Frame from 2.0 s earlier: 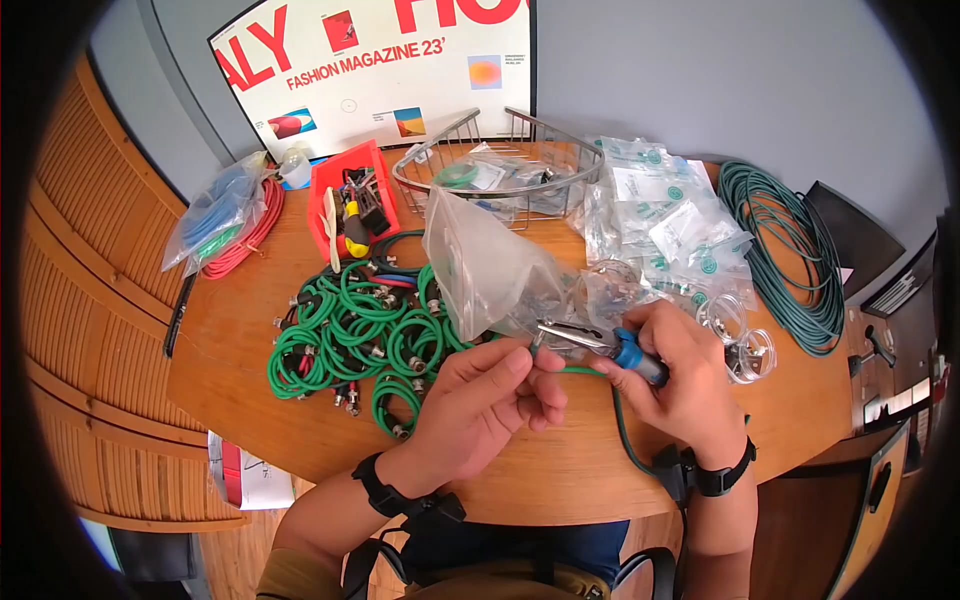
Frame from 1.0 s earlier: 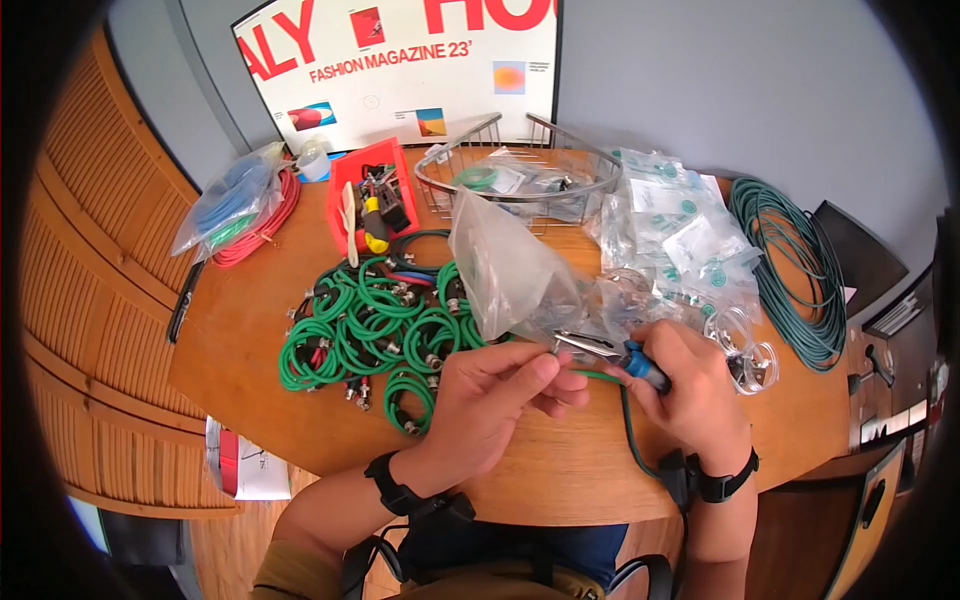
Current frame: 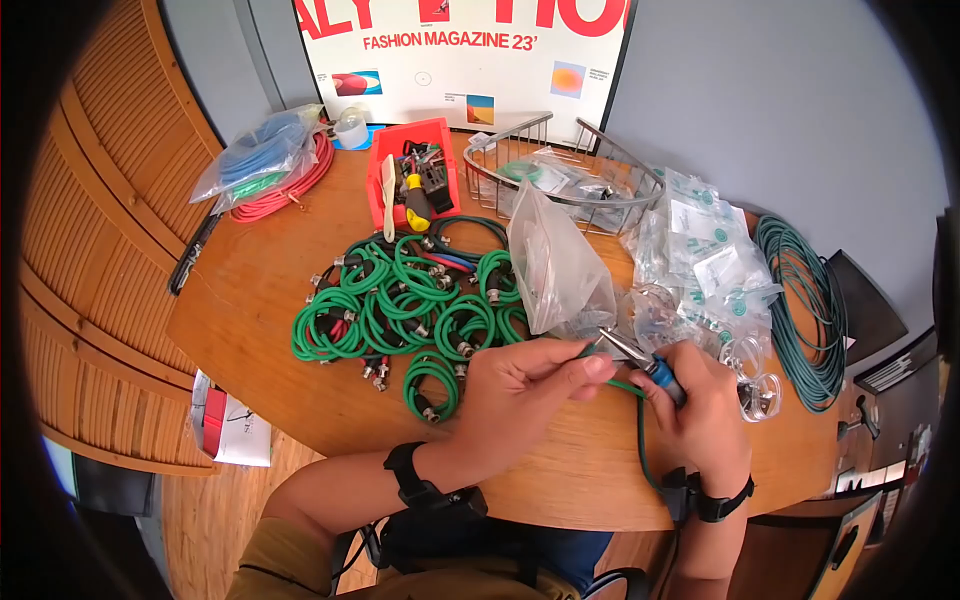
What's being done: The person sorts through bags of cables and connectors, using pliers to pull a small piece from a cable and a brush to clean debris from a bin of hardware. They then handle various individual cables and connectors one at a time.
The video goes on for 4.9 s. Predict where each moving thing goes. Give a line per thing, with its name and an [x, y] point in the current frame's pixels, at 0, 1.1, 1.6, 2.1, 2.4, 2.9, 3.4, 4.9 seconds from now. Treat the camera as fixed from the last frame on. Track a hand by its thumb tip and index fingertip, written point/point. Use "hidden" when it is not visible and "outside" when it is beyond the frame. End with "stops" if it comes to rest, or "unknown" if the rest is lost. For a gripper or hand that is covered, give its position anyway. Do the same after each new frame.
blue-handled needle-nose pliers: [655, 371] [619, 260] [644, 279] [687, 266] [646, 424] [634, 432] stops
large clear zip bag: [557, 270] [552, 270] [553, 269] [565, 281] [564, 284] [570, 281] [576, 284] [556, 298]
small clear bag of connectors: [654, 315] [654, 315] [654, 315] [654, 315] [654, 315] [654, 315] [664, 323] [553, 262]
tiny dark cable stub: [591, 348] [546, 254] hidden hidden hidden hidden hidden hidden
left hand: [591, 362]/[601, 352] [572, 334]/[545, 286] [570, 331]/[556, 297] [545, 323]/[523, 275] [536, 325]/[533, 264] [541, 316]/[525, 261] [538, 312]/[544, 280] [562, 339]/[554, 267]
right hand: [637, 385]/[665, 368] [626, 283]/[643, 264] [627, 307]/[661, 299] [641, 291]/[672, 304] [639, 444]/[670, 438] [627, 454]/[657, 442] [683, 360]/[687, 324] [594, 323]/[592, 311]

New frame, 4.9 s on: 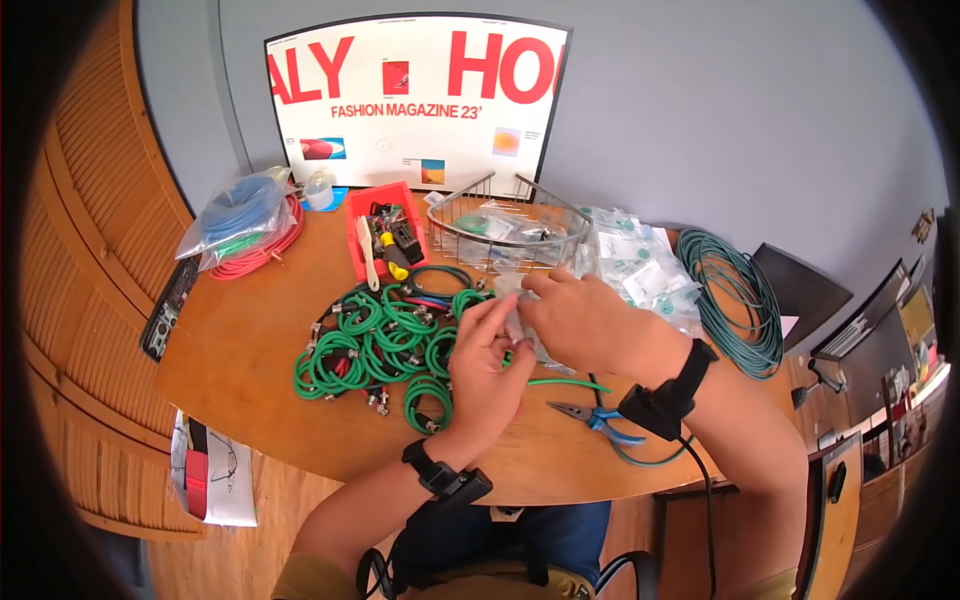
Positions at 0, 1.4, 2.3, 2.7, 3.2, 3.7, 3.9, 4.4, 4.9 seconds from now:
large clear zip bag: [521, 315] [558, 296] [530, 255] [520, 257] [519, 260] [509, 274] [509, 280] [501, 281] [524, 267]
small clear bag with white label: [567, 350] [567, 350] [567, 350] [559, 326] [597, 230] [512, 249] hidden hidden hidden
left hand: [529, 345]/[516, 293] [503, 311]/[519, 291] [499, 270]/[492, 249] [484, 270]/[479, 247] [506, 279]/[495, 244] [519, 297]/[502, 243] [513, 292]/[496, 242] [511, 300]/[501, 248] [516, 286]/[500, 248]
right hand: [550, 332]/[547, 323] [563, 256]/[575, 250] [599, 367]/[606, 330] [569, 336]/[568, 323] [603, 229]/[603, 209] [529, 277]/[537, 279] [520, 271]/[521, 271] [522, 298]/[522, 296] [578, 339]/[577, 329]

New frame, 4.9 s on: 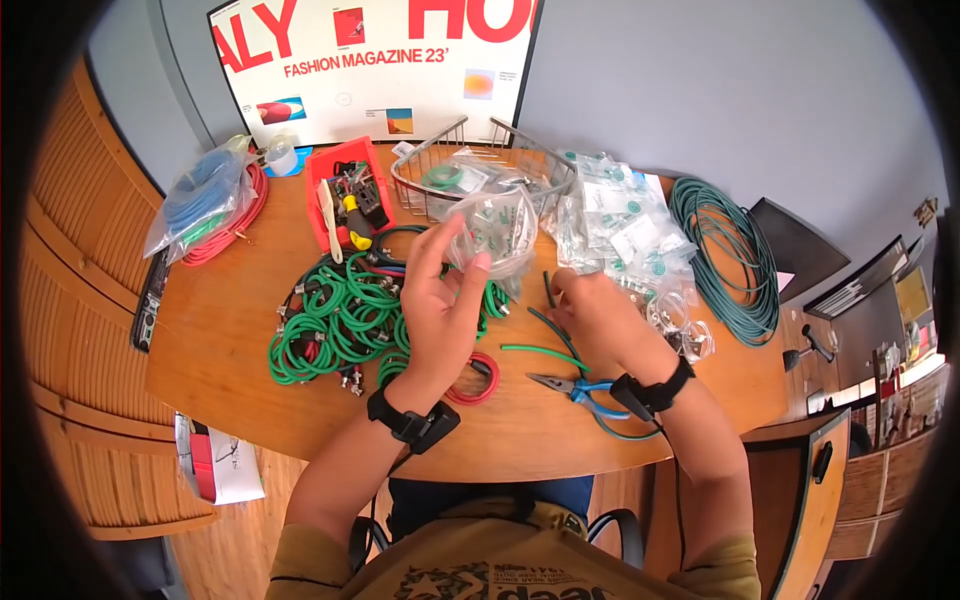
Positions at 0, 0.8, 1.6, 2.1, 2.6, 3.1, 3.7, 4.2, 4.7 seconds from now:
dark green cable length: [615, 433] [607, 409] [631, 313] [636, 315] [637, 341] [500, 231] [482, 248] [488, 261] [491, 246]
left hand: [484, 260]/[464, 215] [481, 257]/[464, 220] [482, 261]/[467, 222] [483, 265]/[466, 223] [500, 278]/[471, 220] [504, 283]/[465, 211] [504, 287]/[467, 216] [489, 273]/[471, 223] [490, 275]/[460, 220]
right hand: [560, 306]/[559, 294] [591, 316]/[598, 312] [700, 298]/[705, 288] [644, 398]/[626, 377] [648, 379]/[643, 360] [545, 248]/[542, 235] [511, 273]/[509, 261] [514, 253]/[505, 242] [616, 341]/[610, 296]

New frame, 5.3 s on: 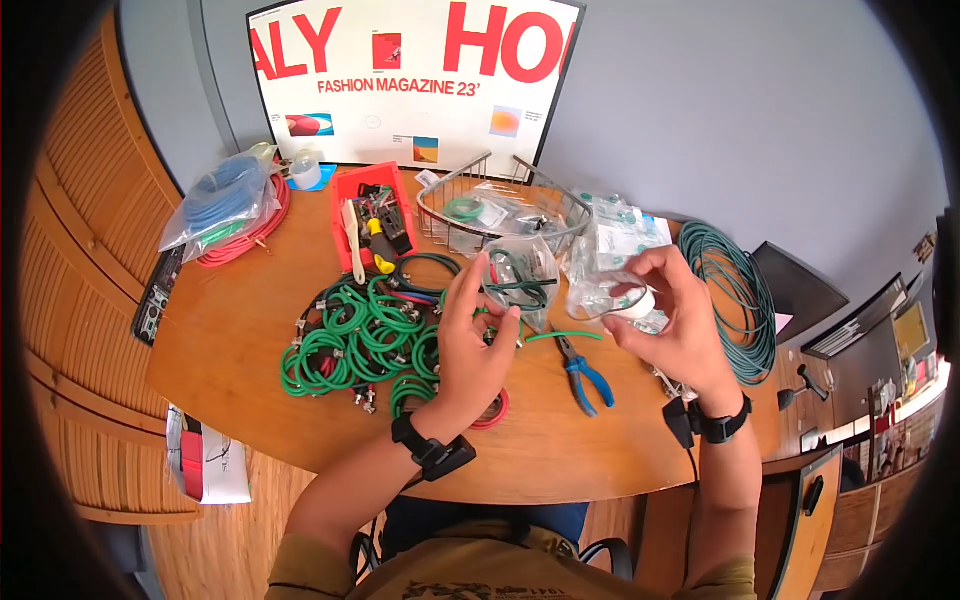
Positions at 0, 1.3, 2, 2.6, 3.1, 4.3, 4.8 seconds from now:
large clear zip bag: [522, 277] [520, 285] [504, 287] [516, 284] [551, 291] [552, 307] [541, 250]
dark green cable length: [518, 283] [513, 297] [513, 302] [514, 306] hidden hidden hidden
short bright green cable piece: [562, 333] [580, 308] hidden hidden hidden [547, 222] [543, 203]
roll of white tape: [622, 300] [506, 266] [500, 256] [514, 275] [533, 270] [537, 287] [535, 235]
left hand: [512, 313]/[483, 256] [496, 309]/[485, 257] [505, 319]/[487, 257] [507, 316]/[515, 265] [531, 274]/[531, 245] [551, 321]/[519, 255] [540, 256]/[515, 227]
right hand: [609, 325]/[627, 277] [612, 323]/[613, 304] [520, 299]/[515, 282] [544, 282]/[528, 246] [569, 270]/[553, 258] [593, 303]/[579, 289] [604, 365]/[609, 333]

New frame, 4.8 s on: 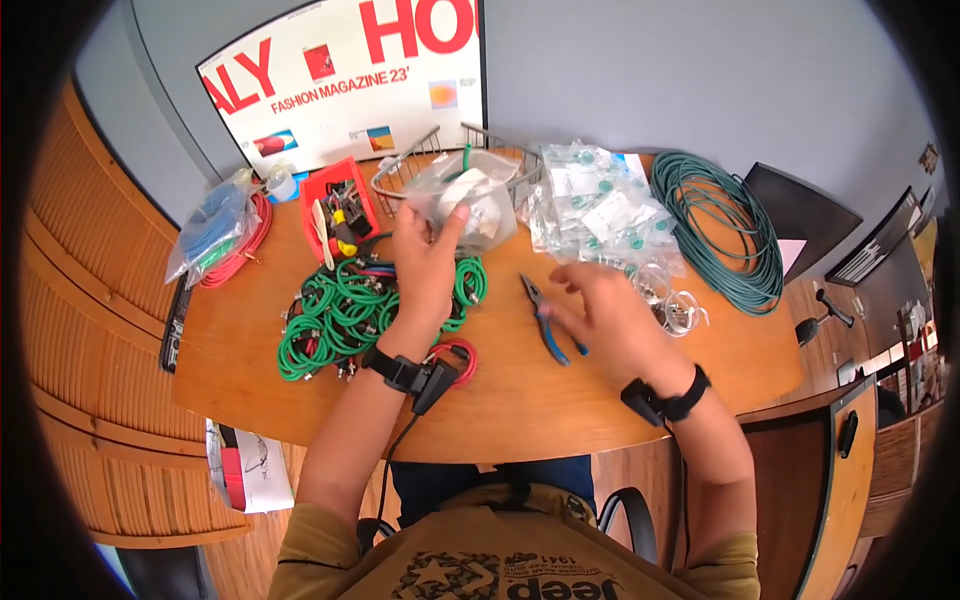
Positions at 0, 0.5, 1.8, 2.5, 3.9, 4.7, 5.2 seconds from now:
blue-handled needle-nose pliers: [542, 313] [576, 310] [561, 337] [545, 327] [582, 267] [520, 173] [565, 209]
short bright green cable piece: [466, 157] [438, 164] [417, 177] hidden [420, 180] [430, 190] [434, 191]
right hand: [557, 305]/[559, 271] [578, 324]/[591, 308] [564, 354]/[578, 346] [549, 340]/[564, 336] [572, 292]/[591, 290] [515, 186]/[542, 188] [559, 223]/[584, 233]

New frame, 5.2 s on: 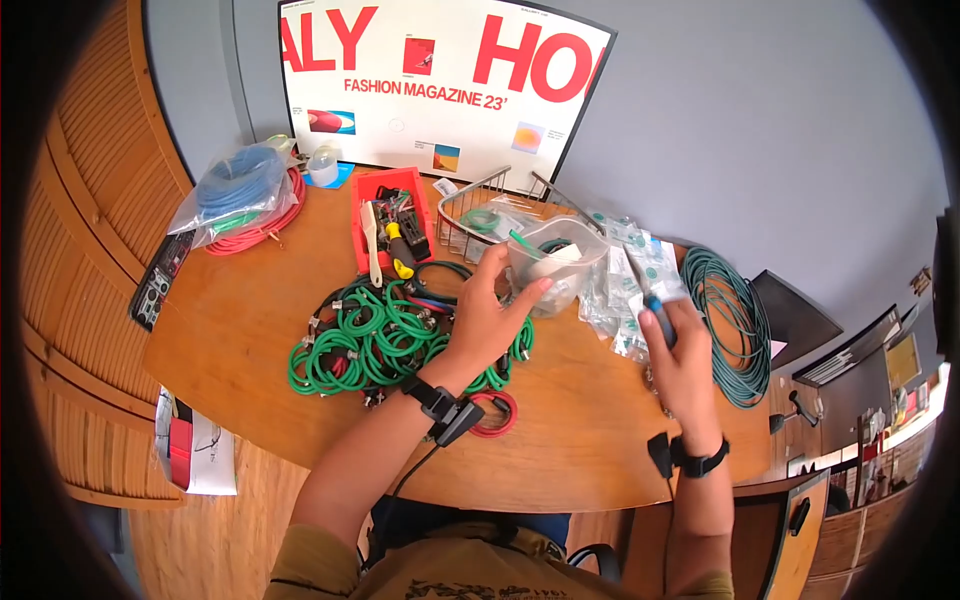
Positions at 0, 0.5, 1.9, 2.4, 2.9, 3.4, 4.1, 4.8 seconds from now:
blue-handled needle-nose pliers: [653, 303] [615, 375] [652, 404] [652, 404] [652, 404] [652, 404] hidden hidden
large clear zip bag: [552, 265] [563, 271] [608, 388] [595, 384] [586, 387] [588, 389] [597, 428] [467, 492]
short bright green cable piece: [525, 244] [523, 252] [615, 369] [592, 365] hidden hidden hidden hidden
roll of white tape: [557, 259] [565, 263] hidden [598, 375] [587, 382] [582, 383] [591, 426] hidden
left hand: [543, 285]/[524, 248] [545, 288]/[529, 253] [595, 396]/[593, 359] [588, 382]/[577, 356] [573, 371]/[560, 354] [567, 365]/[571, 358] [589, 396]/[593, 394] [450, 492]/[451, 479]
right hand: [646, 314]/[658, 326] [613, 388]/[626, 385] [642, 384]/[644, 376] [654, 369]/[655, 340] [636, 377]/[639, 367] [632, 372]/[634, 365] [643, 440]/[646, 417] [488, 506]/[500, 462]

